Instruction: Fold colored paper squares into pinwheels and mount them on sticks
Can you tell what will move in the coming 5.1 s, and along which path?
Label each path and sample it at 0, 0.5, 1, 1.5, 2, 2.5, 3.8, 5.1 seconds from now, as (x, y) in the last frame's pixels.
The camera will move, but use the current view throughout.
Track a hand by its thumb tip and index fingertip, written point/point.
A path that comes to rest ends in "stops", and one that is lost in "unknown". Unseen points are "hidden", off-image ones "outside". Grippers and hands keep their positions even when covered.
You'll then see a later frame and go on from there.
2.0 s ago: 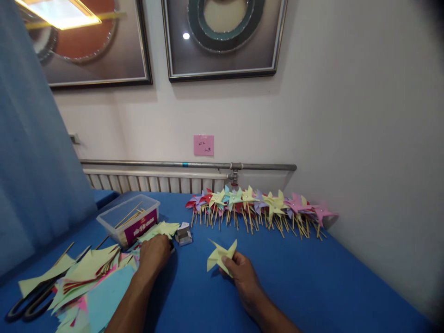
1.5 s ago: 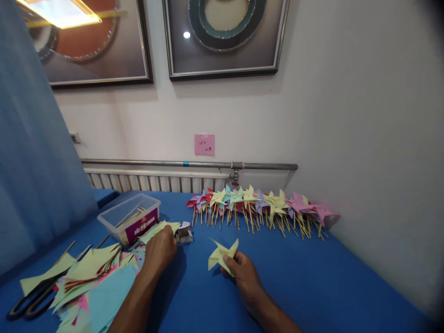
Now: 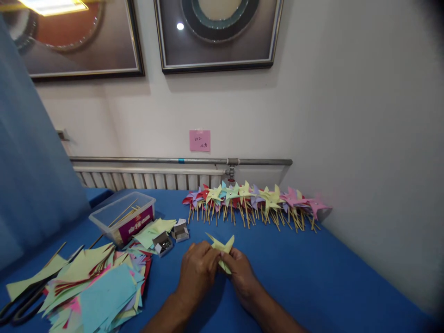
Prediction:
left hand: (217, 251)/(218, 259) (215, 250)/(218, 259) (212, 251)/(217, 258) (215, 250)/(219, 253) (217, 249)/(218, 256) (214, 250)/(218, 256) (214, 250)/(216, 250) (219, 250)/(216, 254)

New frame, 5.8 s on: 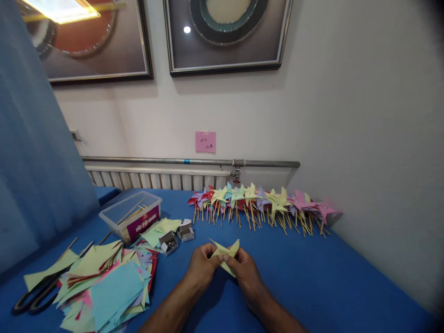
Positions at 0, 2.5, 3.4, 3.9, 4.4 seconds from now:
pale yellow paper pinwheel: (225, 254) (225, 255) (225, 250) (225, 244) (226, 244)
thin wooden stick: hidden hidden (203, 228) (210, 246) hidden
right hand: (222, 253)/(225, 252) (223, 252)/(226, 252) (222, 246)/(226, 245) (222, 242)/(226, 241) (223, 242)/(227, 241)

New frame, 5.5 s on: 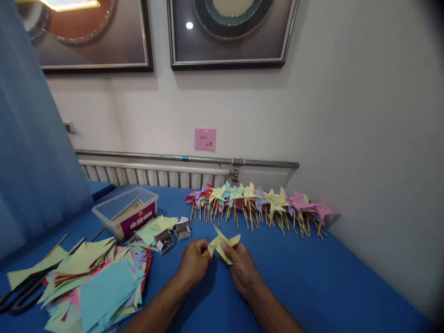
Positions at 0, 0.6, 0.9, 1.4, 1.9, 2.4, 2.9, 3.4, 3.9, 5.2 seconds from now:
pale yellow paper pinwheel: (223, 244) (223, 244) (223, 244) (223, 243) (223, 243) (227, 240) (231, 238) (232, 238) (234, 237) (226, 220)
thin wooden stick: hidden hidden hidden hidden hidden (215, 253) (218, 252) (220, 252) (220, 251) (219, 239)
right hand: (220, 242)/(222, 241) (220, 241)/(222, 241) (220, 241)/(222, 240) (220, 241)/(222, 238) (220, 239)/(221, 238) (225, 237)/(227, 235) (229, 235)/(231, 234) (231, 235)/(232, 233) (232, 235)/(233, 233) (216, 247)/(217, 252)

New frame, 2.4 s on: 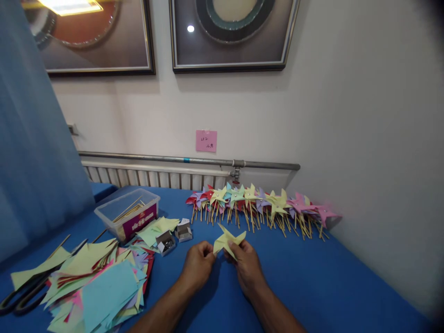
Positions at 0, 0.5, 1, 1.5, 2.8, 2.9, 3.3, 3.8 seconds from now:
pale yellow paper pinwheel: (229, 241) (233, 240) (234, 240) (235, 239) (228, 222) (229, 223) (306, 211) (325, 208)
thin wooden stick: (216, 254) (220, 254) (222, 254) (222, 253) (221, 240) (222, 241) (308, 228) (323, 224)
left hand: (216, 253)/(214, 257) (211, 258)/(213, 261) (212, 260)/(214, 262) (210, 257)/(213, 262) (216, 251)/(218, 258) (216, 252)/(219, 259) (221, 262)/(221, 270) (221, 269)/(223, 276)
right hand: (226, 238)/(228, 237) (231, 237)/(232, 235) (232, 237)/(233, 235) (234, 237)/(234, 235) (218, 249)/(219, 254) (218, 250)/(219, 254) (302, 232)/(300, 236) (318, 224)/(314, 228)

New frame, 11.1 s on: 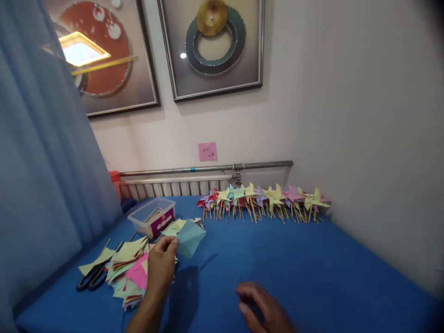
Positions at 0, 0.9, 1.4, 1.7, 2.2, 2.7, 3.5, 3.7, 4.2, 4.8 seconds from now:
light blue paper square: (189, 239) (231, 243) (228, 243) (230, 243) (233, 243) (235, 242) (234, 243) (233, 243) (234, 240) (236, 239)
left hand: (177, 236)/(178, 241) (223, 231)/(222, 236) (221, 229)/(219, 234) (220, 233)/(224, 234) (225, 239)/(234, 240) (226, 239)/(233, 238) (223, 238)/(229, 240) (224, 238)/(229, 240) (225, 241)/(232, 242) (223, 247)/(230, 234)
right hand: (237, 288)/(231, 284) (231, 229)/(226, 232) (228, 236)/(225, 239) (229, 235)/(227, 238) (230, 232)/(228, 237) (229, 236)/(227, 236) (231, 232)/(228, 239) (230, 232)/(227, 239) (229, 236)/(227, 238) (233, 234)/(230, 232)

